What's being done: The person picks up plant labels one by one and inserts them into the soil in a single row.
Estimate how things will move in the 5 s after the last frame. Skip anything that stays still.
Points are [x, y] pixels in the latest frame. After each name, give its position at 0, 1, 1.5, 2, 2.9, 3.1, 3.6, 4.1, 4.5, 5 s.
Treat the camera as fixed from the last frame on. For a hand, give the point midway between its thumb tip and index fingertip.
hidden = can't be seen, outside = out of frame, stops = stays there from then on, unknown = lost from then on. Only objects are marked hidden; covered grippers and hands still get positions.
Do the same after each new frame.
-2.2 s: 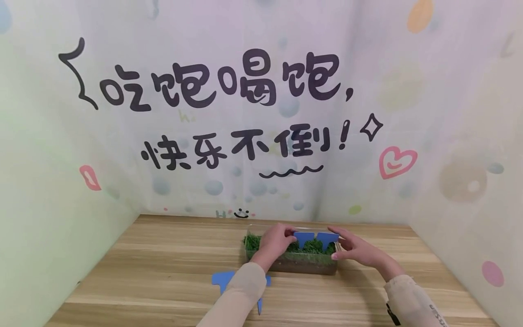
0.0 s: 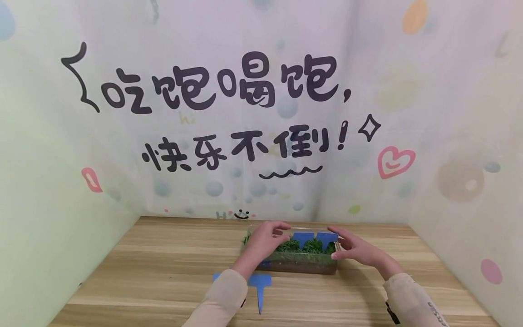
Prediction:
left hand: [290, 232] [287, 238] [285, 242] [281, 247] [272, 260] [271, 262] [267, 269] [264, 275] [262, 281] [259, 288]

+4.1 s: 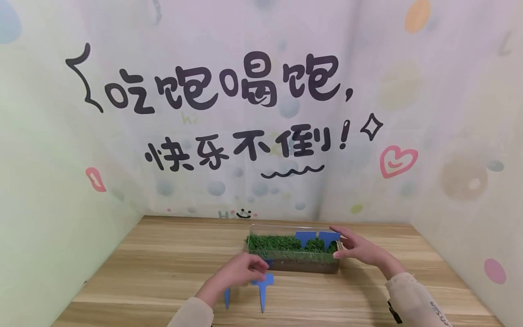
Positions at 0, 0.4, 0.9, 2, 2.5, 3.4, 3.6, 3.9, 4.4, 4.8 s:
blue T-shaped plant label: [263, 282] [263, 282] [264, 283] [271, 285] [270, 283] [274, 263] [274, 260] [274, 255] [274, 249] [274, 246]
left hand: [266, 274] [264, 280] [261, 287] [260, 293] [268, 288] [269, 272] [270, 270] [271, 265] [273, 257] [273, 252]

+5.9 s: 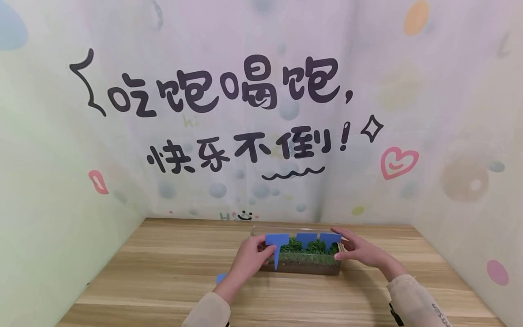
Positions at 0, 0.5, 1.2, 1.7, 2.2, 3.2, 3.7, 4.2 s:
blue T-shaped plant label: [278, 243] [280, 240] [283, 233] [282, 226] [285, 223] [288, 222] [290, 228] [288, 234]
left hand: [274, 250] [277, 245] [280, 237] [278, 231] [281, 228] [282, 225] [284, 230] [277, 237]

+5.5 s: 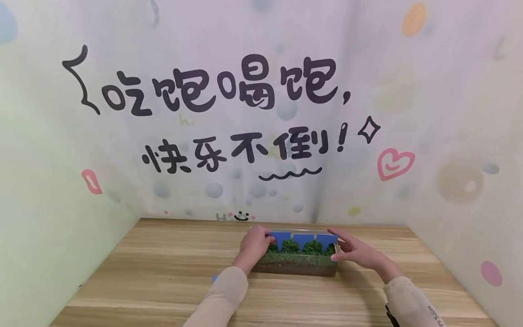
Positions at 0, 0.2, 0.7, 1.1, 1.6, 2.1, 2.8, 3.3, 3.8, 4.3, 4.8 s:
blue T-shaped plant label: [215, 279] [215, 279] [215, 279] [215, 279] [215, 279] [215, 279] [215, 279] [215, 279] [215, 279] [215, 279] [224, 287]
left hand: [273, 241] [273, 241] [273, 243] [275, 238] [271, 235] [266, 235] [261, 239] [253, 247] [245, 258] [234, 271] [225, 283]

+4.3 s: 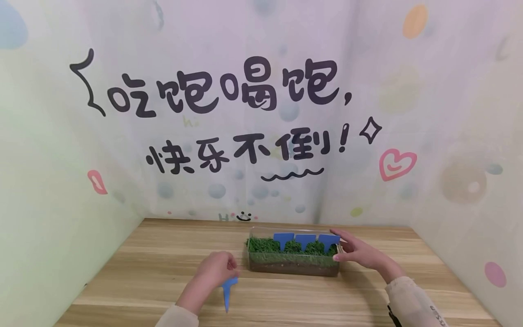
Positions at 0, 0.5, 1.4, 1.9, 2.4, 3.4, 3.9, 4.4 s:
blue T-shaped plant label: [228, 283] [229, 283] [228, 282] [233, 285] [235, 271] [246, 236] [252, 225] [259, 228]
left hand: [237, 271] [228, 282] [219, 288] [222, 289] [231, 276] [246, 237] [252, 226] [257, 226]

